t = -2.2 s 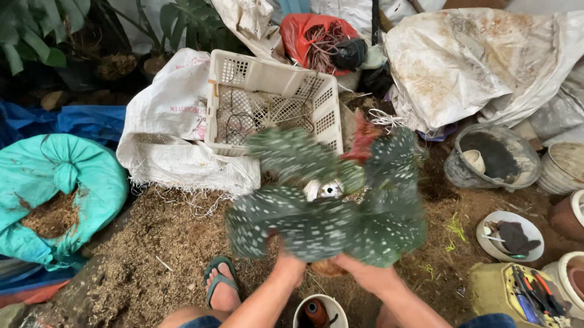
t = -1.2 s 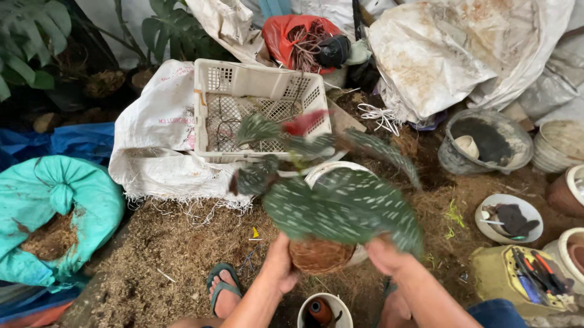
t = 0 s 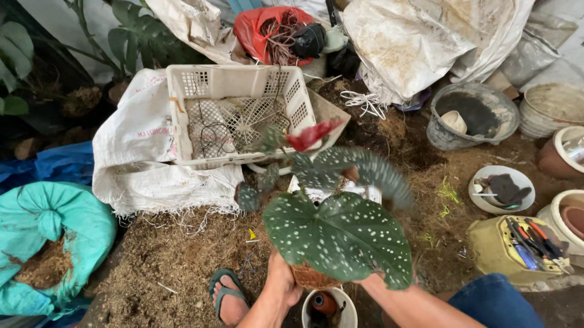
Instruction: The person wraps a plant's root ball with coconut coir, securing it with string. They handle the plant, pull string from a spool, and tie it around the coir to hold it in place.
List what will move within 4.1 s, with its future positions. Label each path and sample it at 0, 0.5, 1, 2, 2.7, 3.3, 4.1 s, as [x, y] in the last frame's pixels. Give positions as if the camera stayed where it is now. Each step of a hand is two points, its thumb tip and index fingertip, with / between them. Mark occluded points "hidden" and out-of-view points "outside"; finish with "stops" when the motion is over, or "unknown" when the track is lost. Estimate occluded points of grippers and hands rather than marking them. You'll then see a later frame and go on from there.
spotted begonia with coir-wrapped root ball: [327, 232] [320, 222] [331, 228] [343, 265] [345, 242] [343, 248] [302, 247]
left hand: [295, 238]/[303, 231] [280, 234]/[287, 215] [278, 238]/[296, 221] [287, 230]/[305, 234] [289, 225]/[284, 209] [315, 234]/[307, 225] [306, 256]/[297, 230]
right hand: [330, 243]/[323, 230] [326, 251]/[320, 238] [337, 245]/[331, 214] [324, 282]/[314, 252] [335, 231]/[324, 223] [333, 235]/[328, 222] [325, 235]/[317, 229]

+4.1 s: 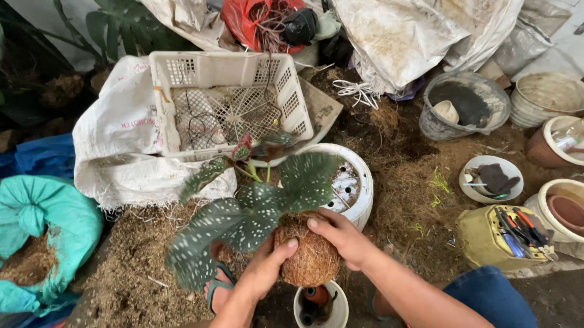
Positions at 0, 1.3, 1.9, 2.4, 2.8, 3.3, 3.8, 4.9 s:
spotted begonia with coir-wrapped root ball: [287, 232] [292, 243] [278, 248] [184, 241] [207, 234] [270, 233] [201, 222] [163, 229]
thin brown string: hidden hidden hidden [272, 274] [305, 284] [301, 259] [298, 241] [300, 275]
left hand: [292, 242]/[282, 215] [309, 248]/[305, 229] [264, 227]/[282, 211] [146, 232]/[181, 209] [203, 216]/[203, 201] [247, 213]/[273, 204] [167, 220]/[196, 192] [119, 234]/[150, 200]
right hand: [311, 220]/[303, 214] [313, 228]/[305, 216] [348, 200]/[323, 195] [285, 272]/[280, 275] [322, 271]/[314, 267] [299, 236]/[298, 226] [306, 241]/[299, 239] [310, 265]/[303, 266]

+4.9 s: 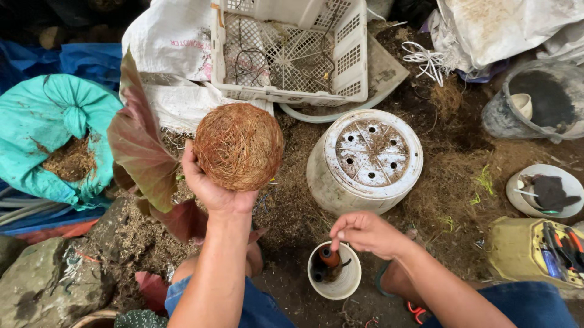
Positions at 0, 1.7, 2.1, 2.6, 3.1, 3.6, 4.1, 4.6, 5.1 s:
spotted begonia with coir-wrapped root ball: [224, 153] [302, 171] [301, 170] [301, 156] [298, 167] [324, 181] [311, 176] [302, 170] [333, 188]
thin brown string: [330, 242] hidden [343, 119] [328, 232] [338, 184] [347, 140] [364, 179] [366, 158] [368, 136]
left hand: [185, 144]/[218, 120] [277, 153]/[300, 132] [306, 152]/[309, 133] [292, 142]/[301, 124] [271, 149]/[289, 130] [311, 153]/[326, 143] [298, 149]/[312, 140] [281, 147]/[301, 135] [316, 159]/[335, 149]
right hand: [343, 236]/[335, 235] [318, 173]/[327, 139] [364, 120]/[359, 118] [345, 250]/[346, 247] [332, 206]/[331, 196] [351, 134]/[343, 129] [381, 191]/[377, 186] [333, 208]/[329, 200] [381, 129]/[375, 127]

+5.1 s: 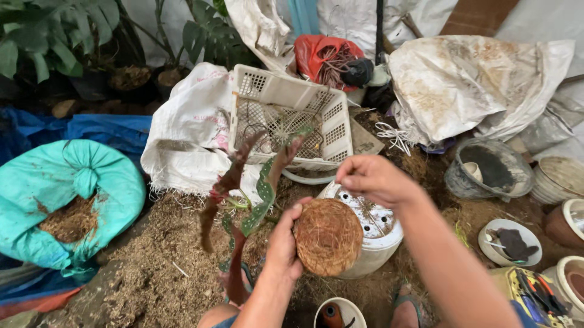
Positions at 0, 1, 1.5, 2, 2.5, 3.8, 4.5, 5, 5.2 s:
spotted begonia with coir-wrapped root ball: [310, 231] [306, 230] [320, 221] [283, 208] [306, 219] [267, 205] [321, 231] [282, 208] [283, 209]
thin brown string: [334, 188] [322, 189] [345, 185] [335, 188] [324, 191] [309, 279] [324, 196] [319, 263] [317, 296]
left hand: [296, 206]/[310, 199] [294, 207]/[308, 197] [292, 204]/[320, 207] [263, 201]/[287, 188] [288, 209]/[306, 197] [245, 197]/[271, 181] [295, 204]/[317, 209] [261, 194]/[290, 187] [263, 191]/[289, 189]
right hand: [342, 182]/[339, 181] [322, 177]/[319, 180] [348, 179]/[344, 179] [315, 239]/[312, 239] [331, 188]/[332, 189] [322, 287]/[325, 288] [328, 190]/[327, 192] [316, 253]/[316, 251] [330, 305]/[332, 302]

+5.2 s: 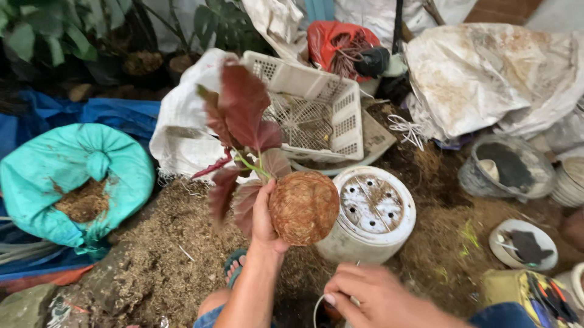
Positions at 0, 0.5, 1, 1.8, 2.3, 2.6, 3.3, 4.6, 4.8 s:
spotted begonia with coir-wrapped root ball: [292, 199] [315, 214] [322, 217] [325, 217] [343, 201] [352, 222] [351, 221] [361, 224] [361, 223]
thin brown string: [323, 288] [324, 188] hidden hidden hidden hidden hidden hidden hidden
left hand: [273, 180]/[299, 179] [295, 193]/[318, 193] [307, 197]/[324, 200] [312, 192]/[318, 198] [327, 219]/[318, 192] [322, 214]/[322, 197] [345, 240]/[324, 202] [350, 258]/[325, 204] [355, 260]/[319, 204]
right hand: [336, 297]/[338, 295] [334, 181]/[326, 189] [345, 248]/[355, 191] [350, 249]/[354, 199] [381, 209]/[354, 194] [366, 213]/[344, 200] [363, 217]/[347, 210] [367, 210]/[344, 207] [368, 210]/[344, 207]

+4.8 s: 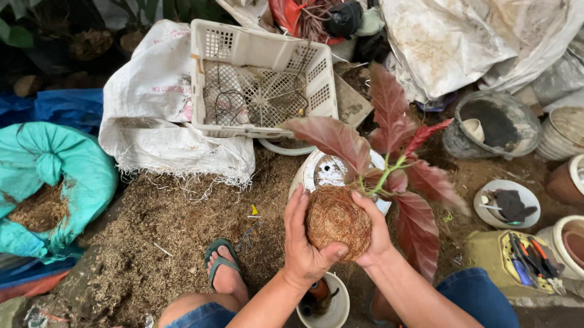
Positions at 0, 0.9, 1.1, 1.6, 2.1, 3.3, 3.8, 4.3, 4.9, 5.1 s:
spotted begonia with coir-wrapped root ball: [350, 210] [356, 205] [345, 214] [340, 213] [344, 209] [345, 203] [307, 197] [317, 197] [351, 193] [343, 202]
left hand: [345, 253]/[302, 195] [261, 197]/[287, 173] [271, 196]/[301, 174] [250, 196]/[290, 178] [318, 243]/[292, 196] [300, 210]/[314, 190] [300, 213]/[296, 210] [300, 216]/[295, 202] [355, 266]/[313, 184] [346, 265]/[329, 192]
right hand: [357, 193]/[331, 192] [367, 192]/[338, 182] [351, 207]/[322, 193] [348, 197]/[321, 190] [352, 192]/[326, 189] [329, 213]/[343, 182] [324, 218]/[327, 191] [318, 225]/[322, 201] [376, 180]/[344, 180] [367, 185]/[335, 189]

